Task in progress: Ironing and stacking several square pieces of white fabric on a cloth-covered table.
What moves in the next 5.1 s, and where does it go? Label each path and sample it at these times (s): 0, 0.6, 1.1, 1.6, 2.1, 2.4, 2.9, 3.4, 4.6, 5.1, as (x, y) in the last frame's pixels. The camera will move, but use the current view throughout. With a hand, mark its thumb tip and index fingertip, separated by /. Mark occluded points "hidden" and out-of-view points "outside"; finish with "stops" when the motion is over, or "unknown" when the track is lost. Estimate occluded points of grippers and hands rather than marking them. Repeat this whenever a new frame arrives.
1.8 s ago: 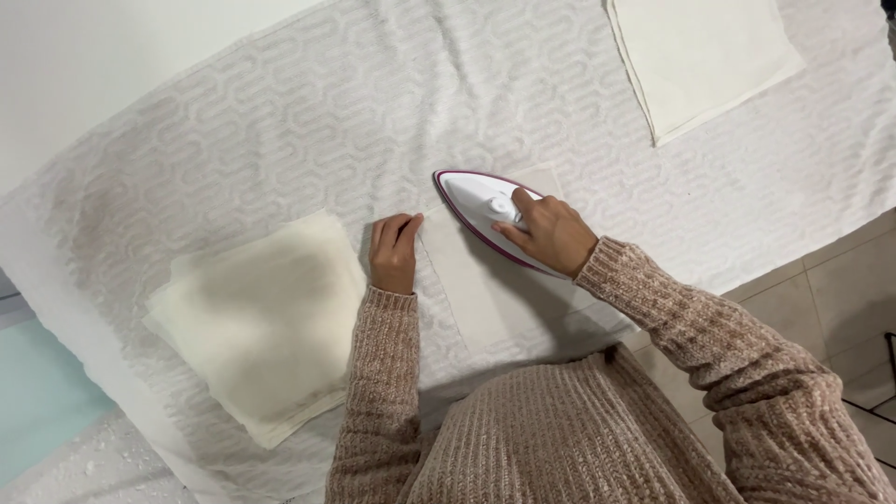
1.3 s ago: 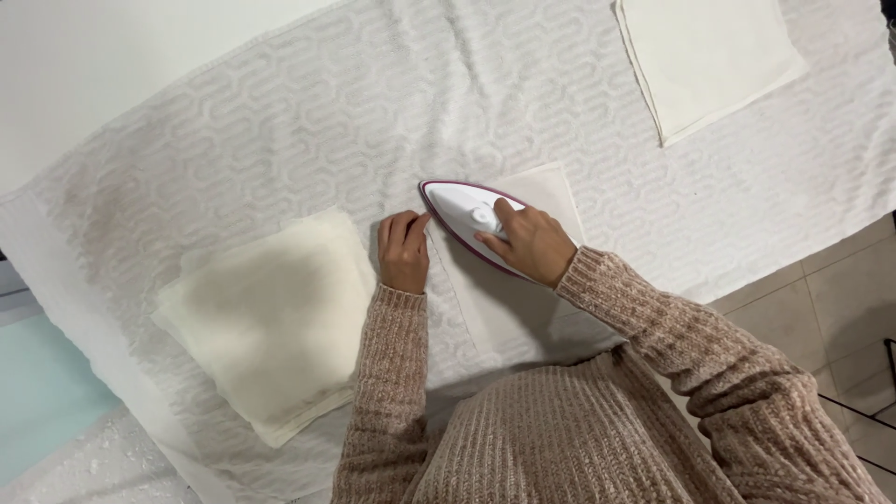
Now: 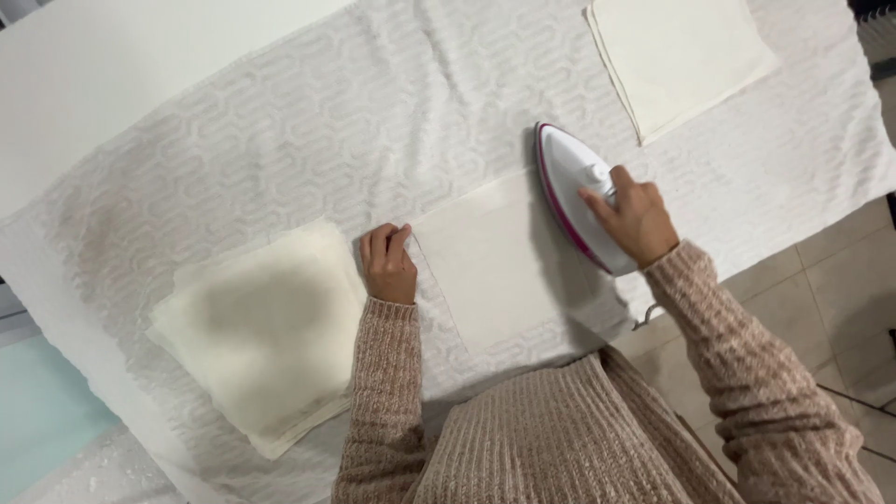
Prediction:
white and magenta iron: (585, 196) (446, 228) (470, 217) (593, 193) (635, 194) (635, 194) (635, 194) (635, 194) (635, 194) (625, 212)
white fabric square: (497, 260) (497, 260) (497, 260) (497, 260) (506, 256) (506, 258) (493, 247) (478, 243) stops
left hand: (397, 232)/(409, 229) (378, 235)/(390, 219) (417, 230)/(414, 203) (433, 228)/(412, 199) (437, 223)/(421, 218) (434, 223)/(424, 207) (417, 217)/(408, 213) (506, 333)/(506, 322) (548, 290)/(549, 295) (542, 289)/(557, 282)
right hand: (576, 194)/(605, 189) (442, 229)/(462, 215) (464, 220)/(489, 207) (584, 184)/(617, 183) (490, 194)/(478, 162) (486, 211)/(479, 180) (519, 167)/(513, 153) (567, 297)/(560, 291) (565, 282)/(569, 281) (622, 212)/(624, 193)

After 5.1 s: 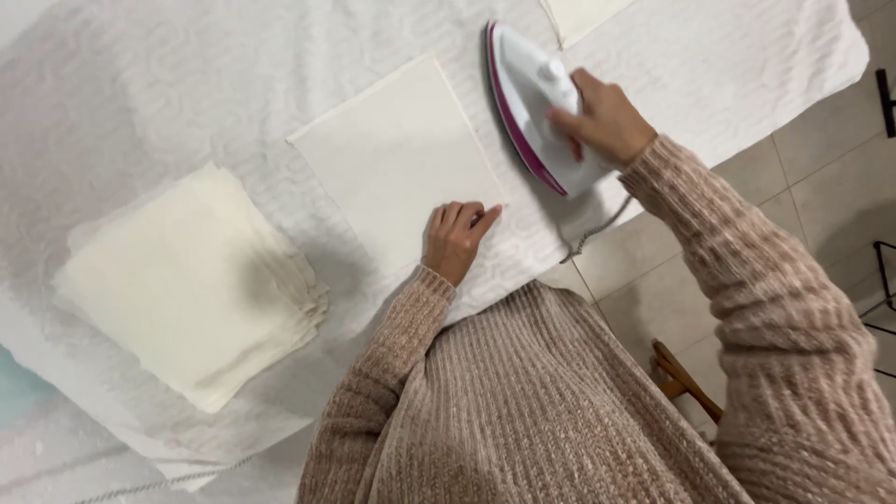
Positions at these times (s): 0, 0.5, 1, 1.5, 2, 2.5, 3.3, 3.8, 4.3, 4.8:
white and magenta iron: (543, 109) (612, 201) (589, 204) (568, 206) (541, 209) (509, 216) (472, 231) (459, 236) (453, 239) (492, 237)
left hand: (482, 214)/(496, 206) (488, 209)/(493, 208) (484, 208)/(487, 202) (463, 224)/(466, 210) (396, 266)/(393, 265) (383, 269)/(373, 272) (391, 264)/(381, 265) (384, 262)/(378, 258) (389, 288)/(394, 279) (405, 294)/(405, 281)
right hand: (551, 116)/(555, 94) (599, 234)/(628, 211) (580, 231)/(601, 211) (562, 233)/(583, 213) (540, 239)/(561, 215) (512, 244)/(532, 216) (475, 259)/(494, 235) (463, 264)/(481, 238) (458, 266)/(475, 239) (494, 260)/(519, 242)

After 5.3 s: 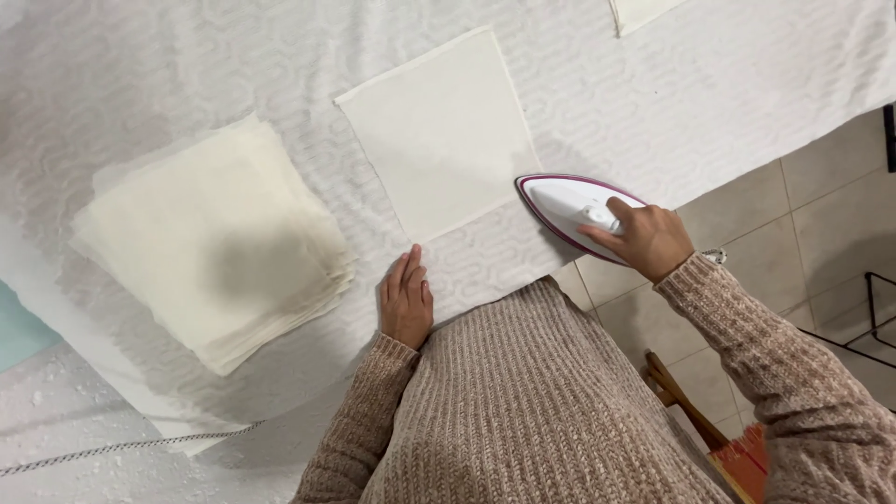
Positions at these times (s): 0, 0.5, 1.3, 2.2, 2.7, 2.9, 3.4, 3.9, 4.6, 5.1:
white and magenta iron: (588, 217) (609, 214) (597, 246) (587, 244) (590, 245) (590, 241) (589, 241) (593, 244) (580, 239) (581, 241)
left hand: (426, 278)/(425, 263) (424, 270)/(422, 254) (524, 196)/(514, 189) (511, 191)/(508, 190) (511, 192)/(507, 190) (512, 192)/(510, 188) (514, 195)/(512, 184) (514, 191)/(513, 193) (521, 188)/(513, 179) (500, 186)/(496, 176)
right hand: (589, 225)/(615, 216) (608, 216)/(638, 208) (605, 257)/(625, 251) (588, 259)/(607, 254) (586, 261)/(607, 255) (587, 256)/(606, 250) (588, 257)/(608, 251) (589, 257)/(610, 253) (579, 249)/(603, 248) (583, 255)/(607, 252)

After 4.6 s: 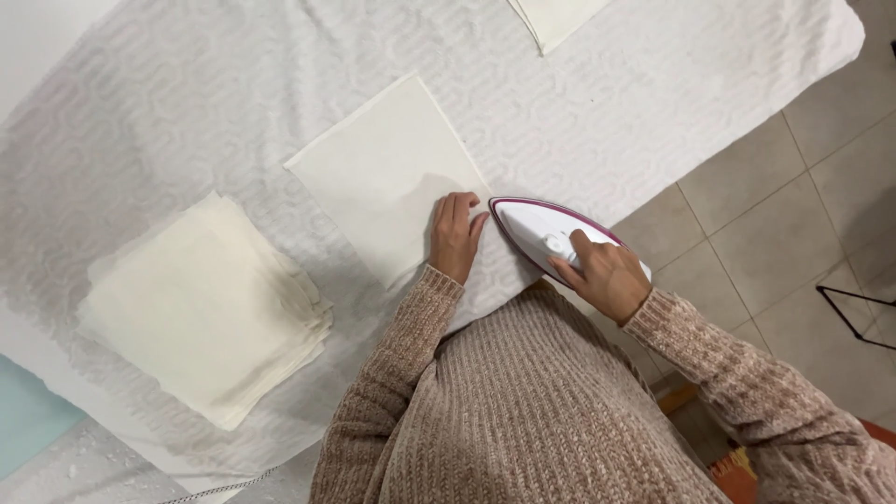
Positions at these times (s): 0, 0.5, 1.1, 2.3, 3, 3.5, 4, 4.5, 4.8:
white and magenta iron: (560, 245) (563, 246) (537, 244) (451, 272) (537, 208) (579, 118) (583, 160) stops
white fabric square: (391, 182) (391, 182) (391, 182) (391, 182) (391, 182) (382, 143) (372, 106) outside outside
left hand: (488, 208)/(477, 201) (465, 211)/(459, 201) (453, 288)/(434, 251) (405, 312)/(367, 290) (383, 223)/(347, 190) (390, 46)/(381, 34) outside outside outside
right hand: (554, 259)/(580, 253) (562, 263)/(588, 254) (538, 257)/(564, 248) (442, 293)/(462, 280) (535, 213)/(564, 205) (571, 96)/(599, 59) (430, 146)/(445, 129) outside outside

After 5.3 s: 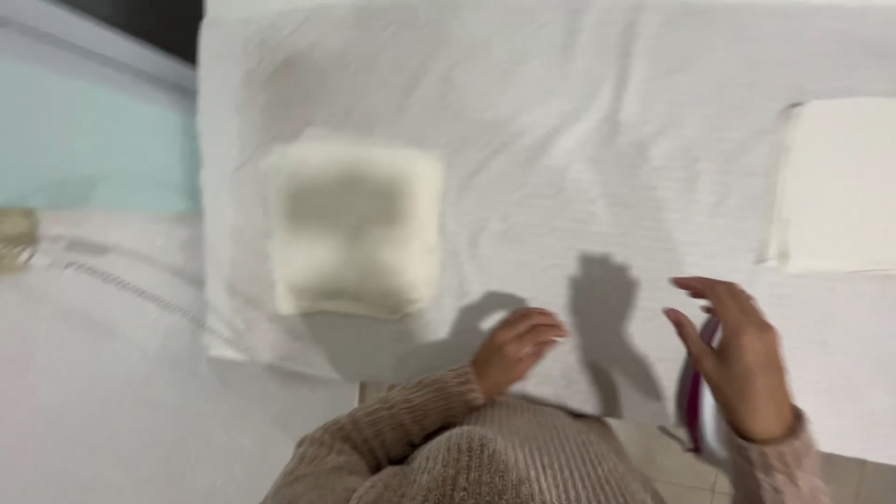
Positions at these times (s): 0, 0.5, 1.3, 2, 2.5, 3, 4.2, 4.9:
white and magenta iron: (707, 392) (707, 392) (707, 392) (707, 392) (707, 392) (707, 392) (637, 342) (565, 315)
white fabric square: (357, 227) (357, 227) (365, 242) (529, 284) (581, 302) stops
left hand: (556, 340)/(564, 333) (361, 317)/(367, 309) (380, 306)/(381, 299) (458, 241)/(471, 235) (509, 367)/(526, 373) (497, 363)/(518, 372) (519, 249)/(512, 231) (493, 273)/(484, 239)
right hand: (670, 318)/(681, 285) (420, 307)/(416, 304) (390, 313)/(388, 305) (673, 287)/(682, 283) (677, 389)/(684, 387) (704, 403)/(703, 394) (631, 337)/(649, 351) (563, 311)/(569, 325)

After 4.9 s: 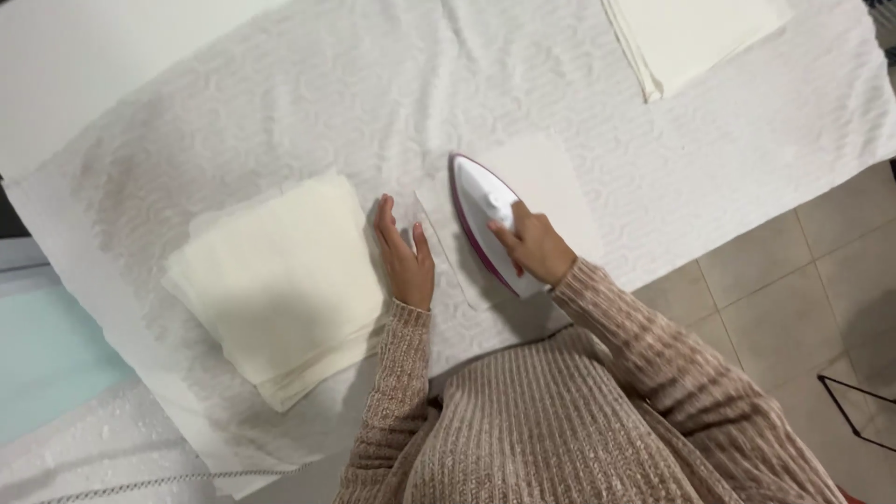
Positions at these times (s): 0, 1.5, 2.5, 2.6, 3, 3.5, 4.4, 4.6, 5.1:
white and magenta iron: (496, 224) (596, 236) (475, 210) (482, 225) (534, 262) (675, 227) (695, 228) stops
white fabric square: (511, 220) (511, 220) (511, 220) (511, 220) (511, 220) (511, 220) (485, 230) (495, 231) (486, 232)
left hand: (415, 223)/(390, 196) (515, 223)/(491, 191) (426, 260)/(384, 241) (427, 258)/(384, 239) (508, 241)/(489, 206) (529, 238)/(508, 201) (549, 149)/(554, 143) (557, 144)/(560, 140) (547, 146)/(555, 143)
right hand: (491, 221)/(505, 231) (586, 238)/(603, 236) (461, 213)/(482, 216) (468, 231)/(489, 229) (527, 269)/(546, 261) (668, 223)/(687, 224) (566, 206)/(586, 182) (586, 263)/(603, 247) (583, 265)/(600, 258)

